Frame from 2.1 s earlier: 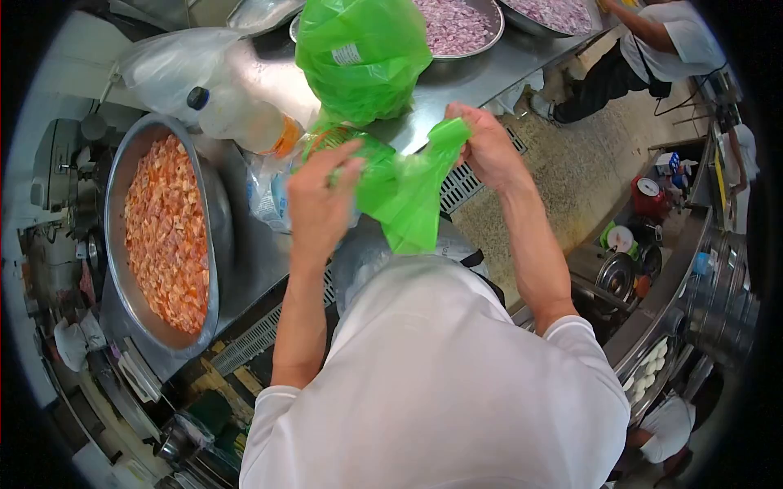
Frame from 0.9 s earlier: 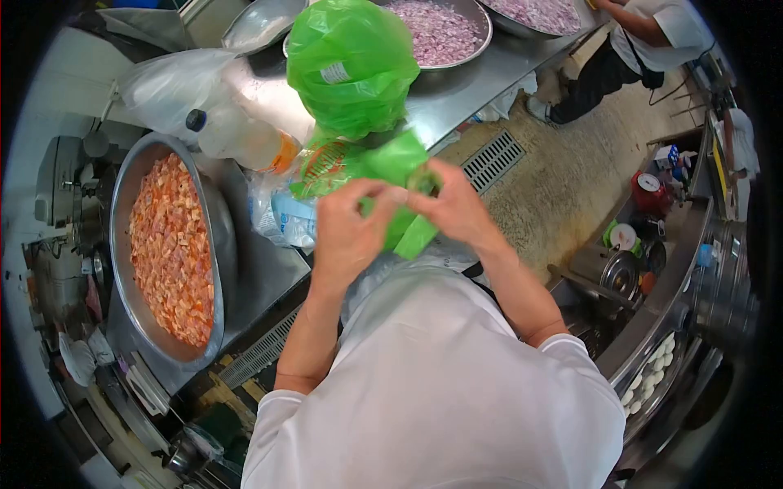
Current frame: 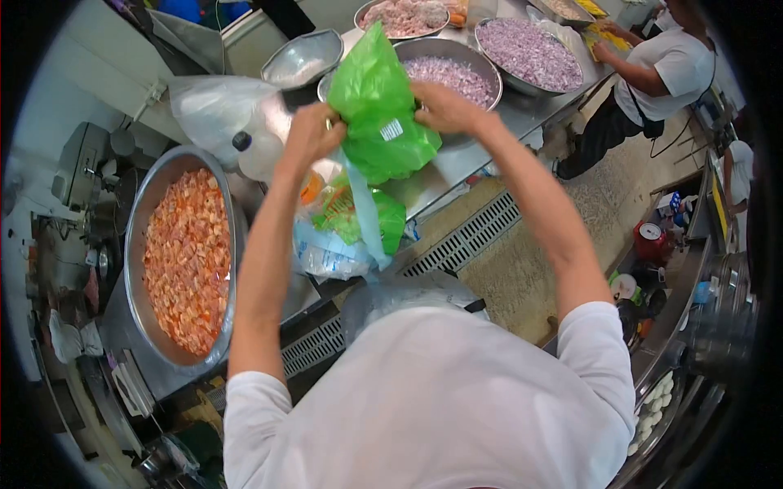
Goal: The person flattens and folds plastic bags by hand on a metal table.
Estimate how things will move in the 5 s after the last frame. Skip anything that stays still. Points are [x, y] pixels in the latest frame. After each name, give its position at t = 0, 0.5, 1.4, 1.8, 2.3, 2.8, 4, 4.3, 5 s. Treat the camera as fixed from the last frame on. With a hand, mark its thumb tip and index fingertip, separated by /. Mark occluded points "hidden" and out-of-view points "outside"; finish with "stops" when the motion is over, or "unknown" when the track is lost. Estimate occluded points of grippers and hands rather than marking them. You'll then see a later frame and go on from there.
green plastic bag: [371, 86] [371, 96] [379, 105] [360, 108] [346, 105] [352, 98] [358, 107] stops
light blue label backing strip: [365, 208] [365, 196] [368, 204] [374, 209] [377, 212] [379, 212] [356, 249] [363, 220] [363, 214]
left hand: [338, 119]/[339, 116] [323, 119]/[319, 118] [336, 138]/[324, 123] [337, 140]/[326, 143] [344, 147]/[331, 135] [361, 144]/[346, 128] [349, 206]/[351, 185] [365, 222]/[369, 212] [367, 215]/[376, 212]
right hand: [419, 110]/[401, 96] [429, 121]/[423, 114] [408, 99]/[405, 91] [420, 96]/[413, 77] [393, 105]/[394, 116] [406, 139]/[405, 105] [355, 231]/[355, 233] [383, 195]/[386, 183] [387, 211]/[385, 208]

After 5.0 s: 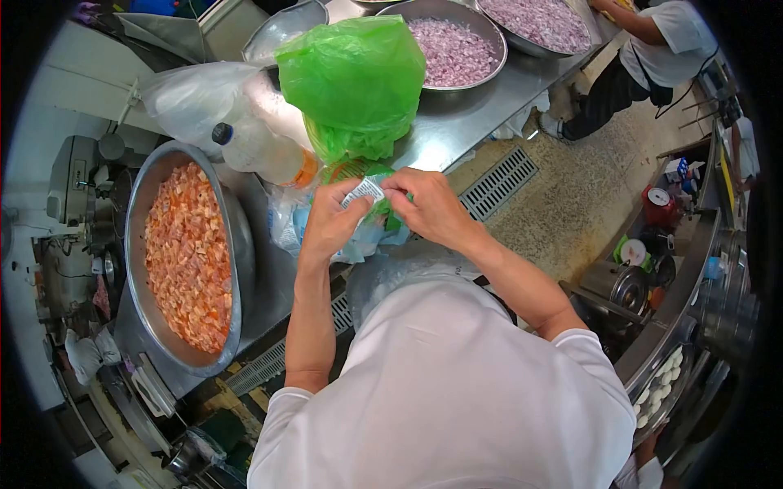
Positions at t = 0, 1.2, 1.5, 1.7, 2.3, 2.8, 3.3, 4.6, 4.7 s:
green plastic bag: hidden hidden hidden hidden hidden [357, 189] [388, 168] [391, 176] [382, 176]
light blue label backing strip: [365, 198] [366, 156] [364, 155] [364, 157] [349, 173] [378, 212] [384, 219] [344, 238] [351, 237]
white printed sticker: [371, 188] [335, 80] [326, 53] [334, 70] [342, 70] stops
left hand: [369, 199]/[379, 194] [331, 100]/[319, 69] [330, 100]/[319, 72] [323, 98]/[313, 69] [313, 159]/[318, 138] [380, 243]/[394, 222] [371, 224]/[365, 199] [322, 175]/[333, 174] [320, 175]/[321, 170]
right hand: [392, 193]/[389, 191] [360, 3]/outside [356, 62]/[342, 51] [364, 85]/[343, 71] [394, 146]/[395, 140] [385, 192]/[382, 189] [399, 125]/[398, 134] [426, 164]/[419, 166] [430, 161]/[434, 171]

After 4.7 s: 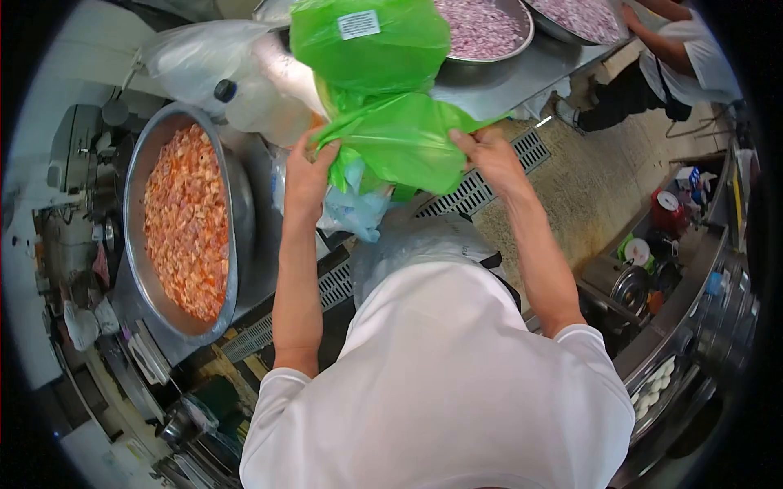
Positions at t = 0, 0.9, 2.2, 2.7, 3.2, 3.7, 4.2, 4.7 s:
green plastic bag: [395, 143] [504, 52] [365, 31] stops
light blue label backing strip: [357, 205] [375, 153] [397, 162] [375, 171] [390, 160] [378, 169] [383, 159] [375, 156]
white printed sticker: hidden hidden hidden hidden hidden [379, 163] [421, 70] [379, 22]
left hand: [329, 138]/[329, 134] [338, 86]/[332, 98] [363, 88]/[348, 68] [339, 137]/[338, 107] [379, 182]/[384, 169] [379, 171]/[385, 176] [351, 170]/[362, 166] [351, 164]/[363, 157]
right hand: [447, 132]/[450, 143] [632, 28]/[600, 9] [400, 4]/[395, 2] [446, 49]/[440, 53] [416, 145]/[414, 137] [395, 170]/[395, 159] [442, 70]/[442, 66] [386, 54]/[382, 8]

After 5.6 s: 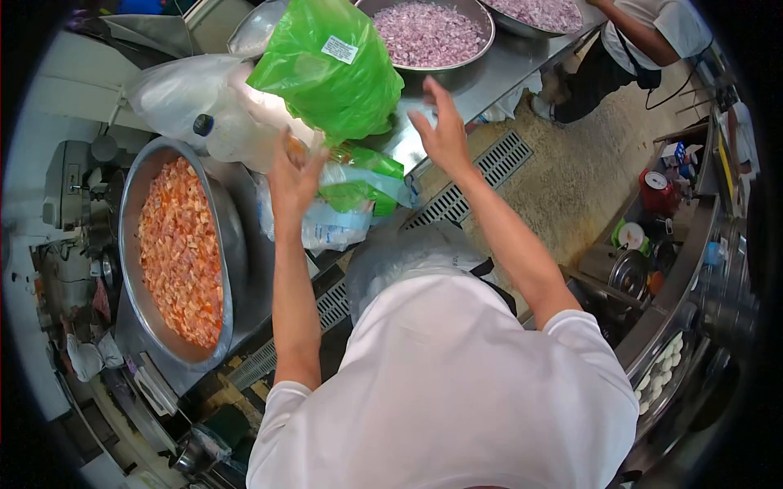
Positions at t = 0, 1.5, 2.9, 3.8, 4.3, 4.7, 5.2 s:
green plastic bag: hidden [346, 179] [346, 179] [346, 179] [357, 182] [360, 182] [364, 188]
light blue label backing strip: [361, 181] [372, 234] [371, 217] [367, 222] [372, 231] [370, 235] [361, 241]
white printed sticker: hidden [374, 222] hidden hidden [369, 191] [365, 193] [382, 209]
left hand: [324, 152]/[296, 132] [369, 225]/[362, 227] [355, 216]/[338, 183] [347, 219]/[344, 197] [363, 212]/[371, 219] [358, 202]/[368, 202] [355, 199]/[362, 202]
right hand: [417, 104]/[423, 85] [384, 220]/[389, 217] [368, 189]/[365, 184] [373, 193]/[372, 187] [390, 196]/[397, 197] [385, 191]/[387, 203] [395, 198]/[396, 206]

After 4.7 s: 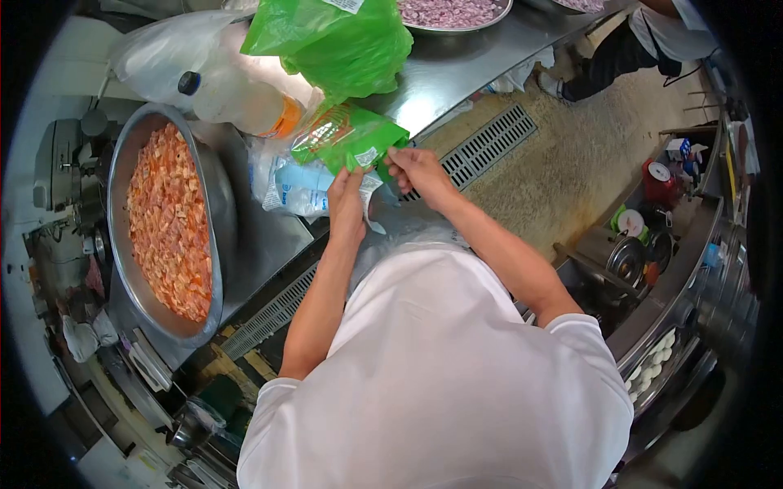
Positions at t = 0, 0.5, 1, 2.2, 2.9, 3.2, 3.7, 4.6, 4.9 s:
green plastic bag: [361, 144] [366, 150] [338, 196] [326, 134] outside [323, 10] [325, 25] [329, 23] [320, 19]
light blue label backing strip: [369, 202] [361, 209] [277, 270] [331, 197] [330, 101] [363, 111] [389, 107] [372, 188] [340, 144]
white printed sticker: [366, 156] [384, 174] [317, 258] hidden hidden hidden hidden outside outside
left hand: [358, 166]/[369, 166] [355, 162]/[363, 166] [276, 243]/[295, 217] [312, 138]/[325, 126] outside [297, 44]/[298, 38] [320, 73]/[318, 61] [343, 270]/[341, 265] [303, 71]/[280, 49]
right hand: [387, 155]/[389, 168] [399, 162]/[399, 171] [439, 133]/[394, 149] [353, 162]/[387, 149] outside [382, 19]/[378, 12] [400, 46]/[396, 35] [395, 13]/[391, 10] outside

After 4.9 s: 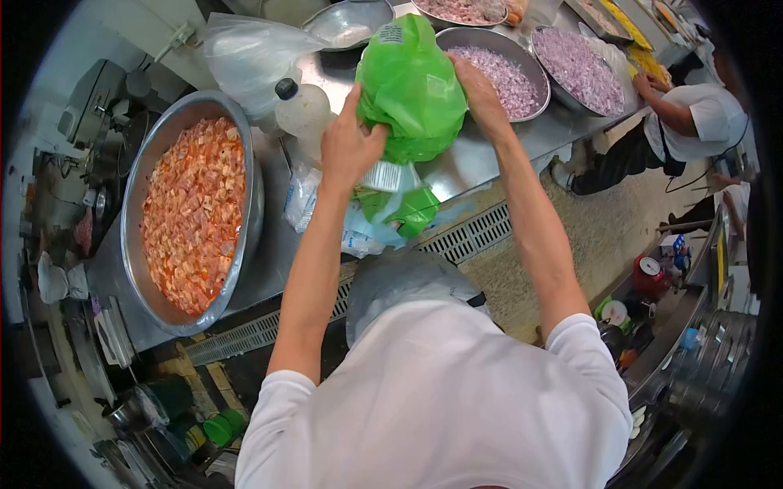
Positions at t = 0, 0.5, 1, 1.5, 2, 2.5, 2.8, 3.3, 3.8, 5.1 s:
green plastic bag: [410, 86] [413, 89] [408, 113] stops
green plastic bag: hidden hidden [410, 196] [410, 196] [410, 196] [410, 196] [410, 196] [410, 196] [410, 196] [395, 206]
light blue label backing strip: [391, 193] [397, 190] [387, 239] [395, 224] [393, 230] [390, 232] [394, 234] [395, 239] [388, 233] [372, 241]
white printed sticker: hidden hidden hidden hidden [398, 228] [397, 230] [413, 232] [401, 220] [391, 210] [375, 223]
left hand: [381, 123]/[366, 97] [379, 121]/[371, 96] [379, 181]/[384, 173] [389, 233]/[391, 232] [393, 235]/[396, 236] [392, 233]/[398, 237] [386, 239]/[390, 242] [380, 245]/[384, 216] [381, 238]/[388, 214] [373, 204]/[378, 203]
right hand: [455, 69]/[442, 61] [466, 89]/[447, 84] [397, 232]/[397, 226] [416, 233]/[418, 225] [410, 242]/[413, 236] [410, 241]/[410, 234] [422, 231]/[419, 228] [405, 207]/[405, 200] [400, 226]/[395, 209] [433, 219]/[432, 214]

